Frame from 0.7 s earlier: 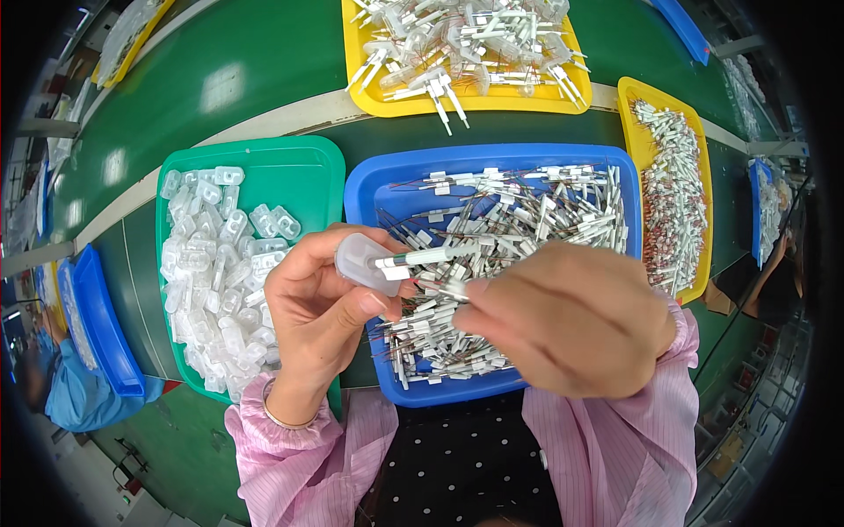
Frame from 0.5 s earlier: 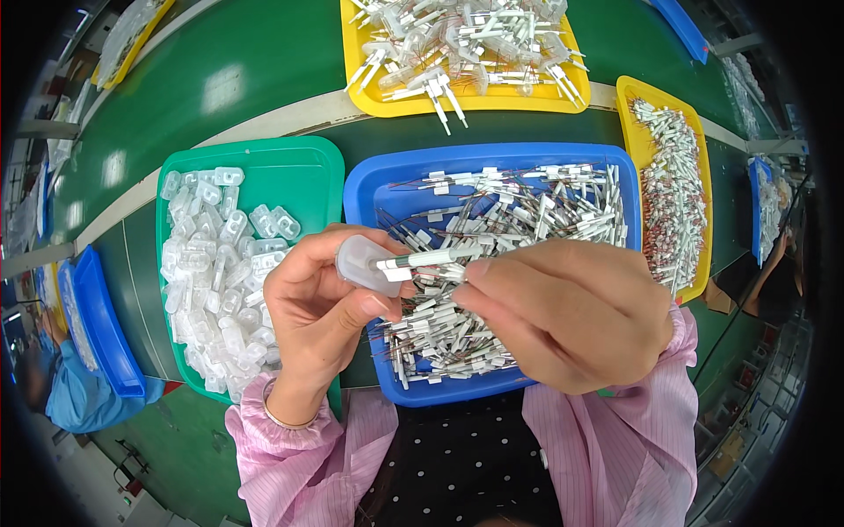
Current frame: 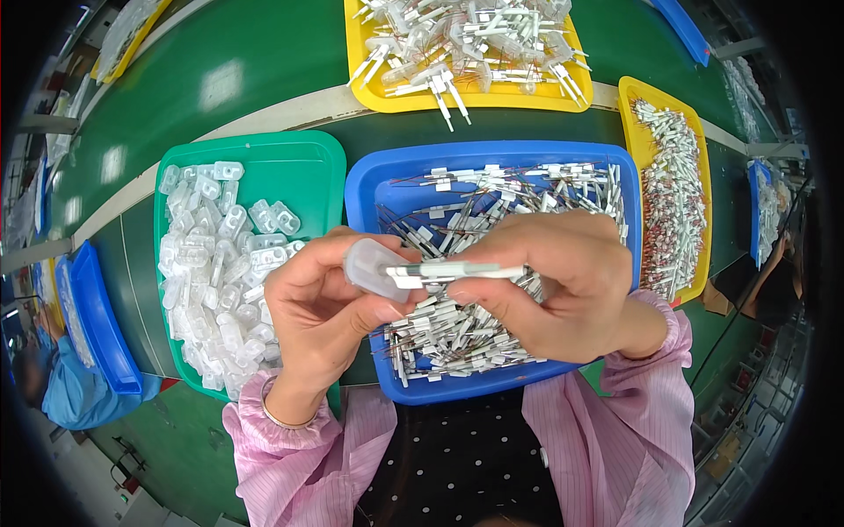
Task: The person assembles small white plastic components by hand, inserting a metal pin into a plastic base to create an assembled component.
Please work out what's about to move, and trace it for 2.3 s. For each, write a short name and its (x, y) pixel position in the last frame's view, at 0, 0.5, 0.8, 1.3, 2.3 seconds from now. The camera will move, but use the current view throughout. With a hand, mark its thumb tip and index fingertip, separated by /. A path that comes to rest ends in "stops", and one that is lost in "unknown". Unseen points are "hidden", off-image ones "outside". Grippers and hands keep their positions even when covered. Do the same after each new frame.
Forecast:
translucent plastic base: (374, 269) (392, 276) (422, 212) hidden hidden
white sleeved metal pin: (455, 269) (467, 268) (494, 203) hidden hidden
white sleeved metal pin: (442, 279) (458, 280) (482, 216) hidden hidden
left hand: (402, 312)/(384, 249) (416, 313)/(391, 266) (373, 254)/(348, 200) (256, 221)/(258, 198) (289, 214)/(330, 190)
right hand: (460, 284)/(465, 269) (440, 286)/(448, 280) (482, 209)/(475, 197) (597, 26)/(599, 30) (448, 217)/(451, 210)

